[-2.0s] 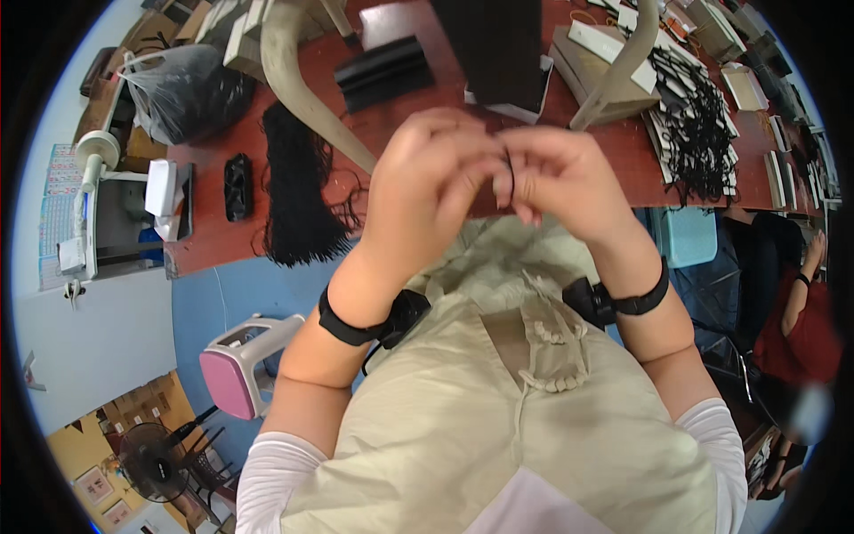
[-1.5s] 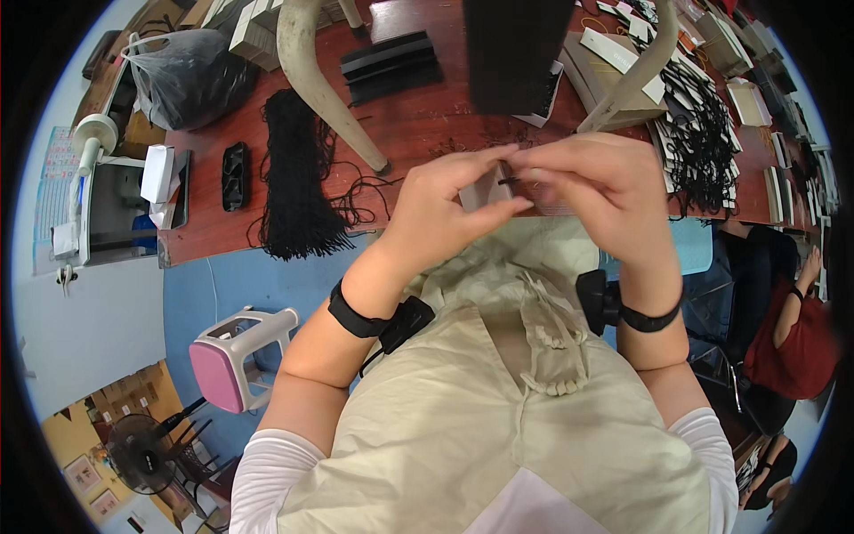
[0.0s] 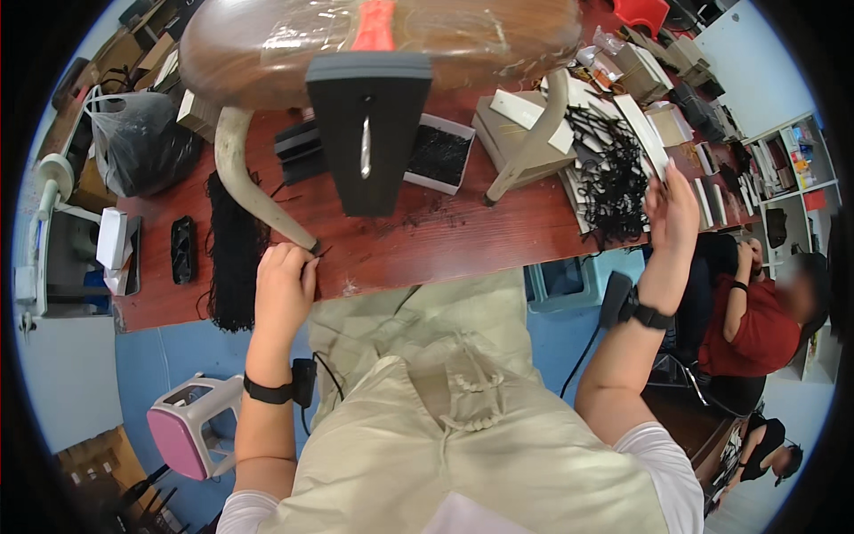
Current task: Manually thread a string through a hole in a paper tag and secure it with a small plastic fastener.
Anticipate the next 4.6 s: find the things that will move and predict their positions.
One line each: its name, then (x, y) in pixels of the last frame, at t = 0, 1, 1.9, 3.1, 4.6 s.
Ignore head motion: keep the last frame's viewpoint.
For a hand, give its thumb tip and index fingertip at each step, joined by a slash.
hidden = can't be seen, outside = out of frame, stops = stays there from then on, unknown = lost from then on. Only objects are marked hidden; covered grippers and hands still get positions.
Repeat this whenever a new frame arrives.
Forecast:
black string: (320, 254) (407, 248) (417, 272) (414, 239) (393, 240)
left hand: (314, 265)/(309, 261) (400, 259)/(397, 250) (388, 279)/(388, 271) (403, 251)/(410, 247) (387, 246)/(390, 246)
right hand: (667, 166)/(654, 165) (420, 248)/(411, 243) (448, 258)/(438, 234) (436, 238)/(414, 242) (452, 224)/(465, 223)

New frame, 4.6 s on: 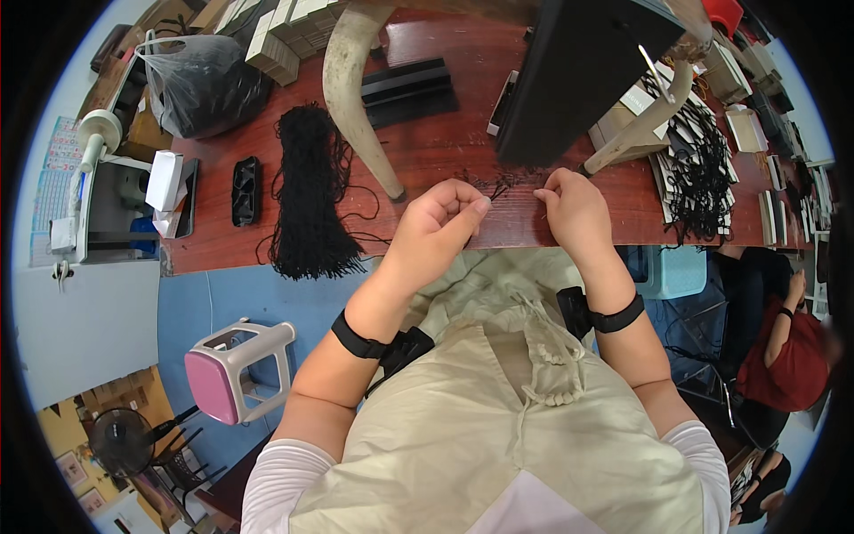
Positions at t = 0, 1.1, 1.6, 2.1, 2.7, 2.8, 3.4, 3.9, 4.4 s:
black string: (490, 198) (511, 221) (514, 214) (505, 235) (522, 193) (523, 194) (524, 199) (537, 201) (529, 204)
small black plastic fastener: hidden (525, 216) (518, 211) hidden hidden hidden (510, 207) stops
left hand: (483, 203)/(485, 204) (503, 221)/(507, 220) (504, 221)/(510, 221) (499, 228)/(496, 226) (502, 208)/(499, 202) (500, 208)/(500, 201) (494, 224)/(502, 212) (494, 208)/(501, 205) (497, 216)/(505, 212)
right hand: (543, 191)/(555, 192) (532, 211)/(548, 200) (517, 218)/(513, 210) (513, 243)/(515, 236) (517, 208)/(522, 211) (519, 205)/(524, 208) (524, 206)/(537, 203) (524, 210)/(533, 210) (515, 216)/(526, 213)

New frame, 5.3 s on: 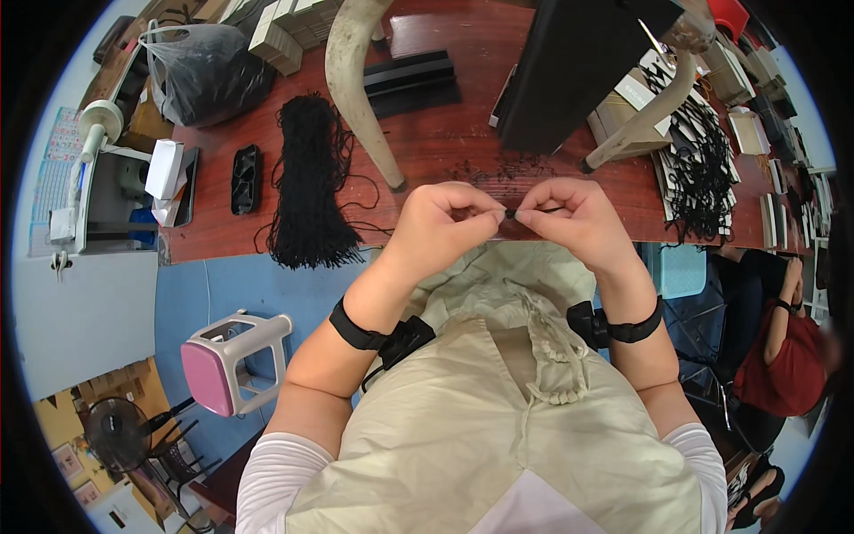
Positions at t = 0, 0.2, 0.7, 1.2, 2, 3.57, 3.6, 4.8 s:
black string: (514, 214) (514, 214) (510, 214) (509, 220) (504, 217) (562, 205) (579, 203) (509, 109)
paper tag: (578, 72) (578, 72) (578, 72) (578, 72) (578, 72) (606, 108) (607, 109) (565, 109)
left hand: (493, 220)/(500, 215) (492, 222)/(499, 216) (495, 221)/(502, 216) (496, 223)/(500, 222) (466, 229)/(442, 239) (529, 216)/(537, 201) (538, 217)/(551, 198) (495, 125)/(479, 75)
right hand: (526, 216)/(523, 216) (531, 216)/(527, 216) (529, 211)/(526, 215) (523, 221)/(520, 223) (549, 218)/(547, 217) (604, 159)/(675, 97) (596, 157)/(671, 94) (602, 128)/(626, 114)

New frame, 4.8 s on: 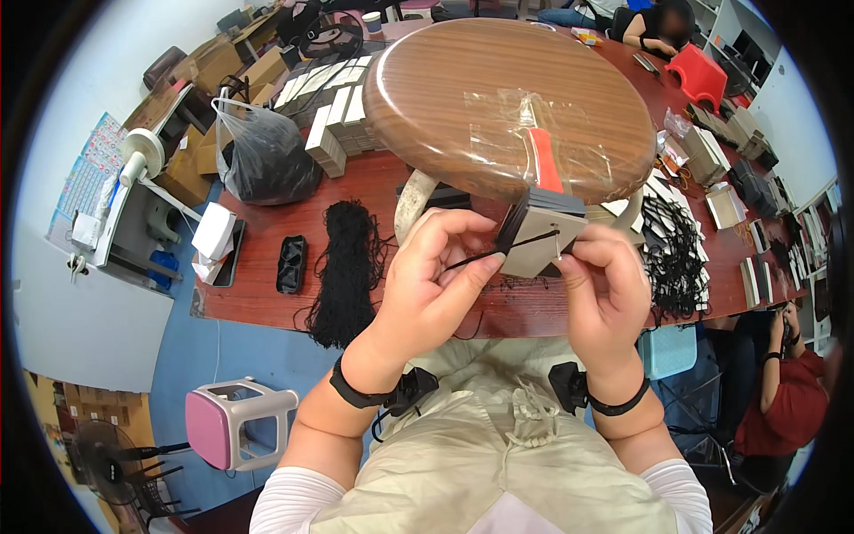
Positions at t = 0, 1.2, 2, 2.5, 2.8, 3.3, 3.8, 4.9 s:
black string: (502, 250) (538, 242) (514, 323) (501, 298) (520, 309) (512, 299) (522, 306) hidden
paper tag: (540, 243) (511, 271) (519, 341) (507, 308) (501, 314) (492, 322) (492, 310) (672, 243)
left hand: (493, 260)/(485, 228) (498, 304)/(504, 304) (473, 314)/(487, 302) (466, 310)/(468, 311) (488, 315)/(497, 309) (506, 339)/(508, 303) (500, 334)/(502, 294) (458, 323)/(447, 309)
right hand: (561, 256)/(575, 246) (542, 259)/(533, 254) (601, 316)/(560, 319) (579, 283)/(552, 266) (522, 322)/(504, 292) (515, 302)/(502, 296) (554, 293)/(546, 285) (703, 256)/(697, 259)

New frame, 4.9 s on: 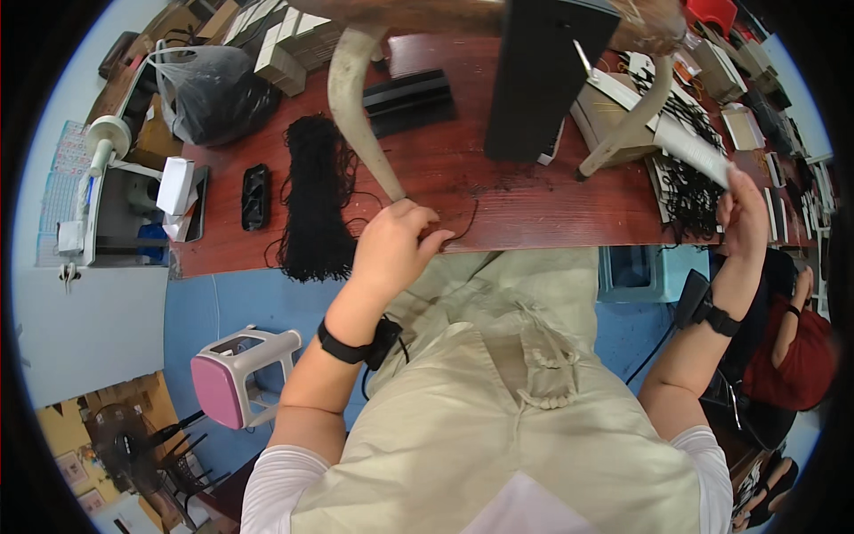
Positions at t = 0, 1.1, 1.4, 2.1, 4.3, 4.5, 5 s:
black string: (462, 230) (515, 213) (498, 199) (507, 226) (475, 191) (446, 180) (451, 192)
left hand: (446, 237)/(432, 222) (455, 254)/(453, 245) (347, 251)/(370, 237) (497, 229)/(512, 216) (465, 199)/(472, 201) (439, 191)/(447, 195) (438, 198)/(448, 201)
right hand: (729, 171)/(722, 173) (600, 166)/(585, 151) (639, 177)/(628, 169) (507, 230)/(494, 218) (513, 189)/(516, 187) (496, 215)/(497, 205) (472, 213)/(475, 205)

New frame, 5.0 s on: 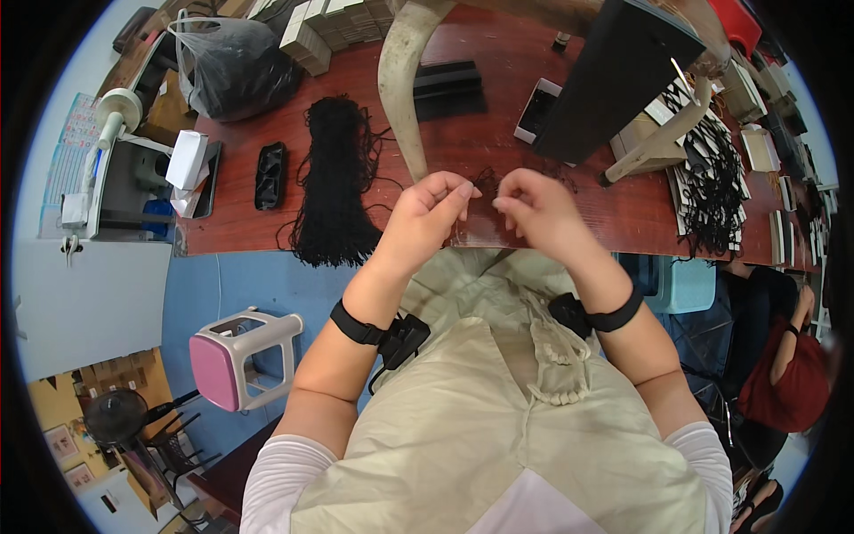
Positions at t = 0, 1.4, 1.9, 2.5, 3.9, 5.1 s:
black string: (482, 184) (503, 192) (512, 195) (510, 213) (534, 187) (528, 185)
small black plastic fastener: (496, 200) (504, 203) (511, 199) (512, 215) (524, 201) (520, 194)
left hand: (468, 189)/(477, 193) (496, 200)/(501, 202) (501, 206)/(507, 210) (501, 215)/(498, 212) (505, 207)/(507, 197) (513, 194)/(516, 195)
right hand: (499, 208)/(502, 200) (514, 196)/(503, 180) (519, 187)/(505, 183) (517, 215)/(516, 208) (535, 198)/(546, 197) (530, 198)/(538, 194)

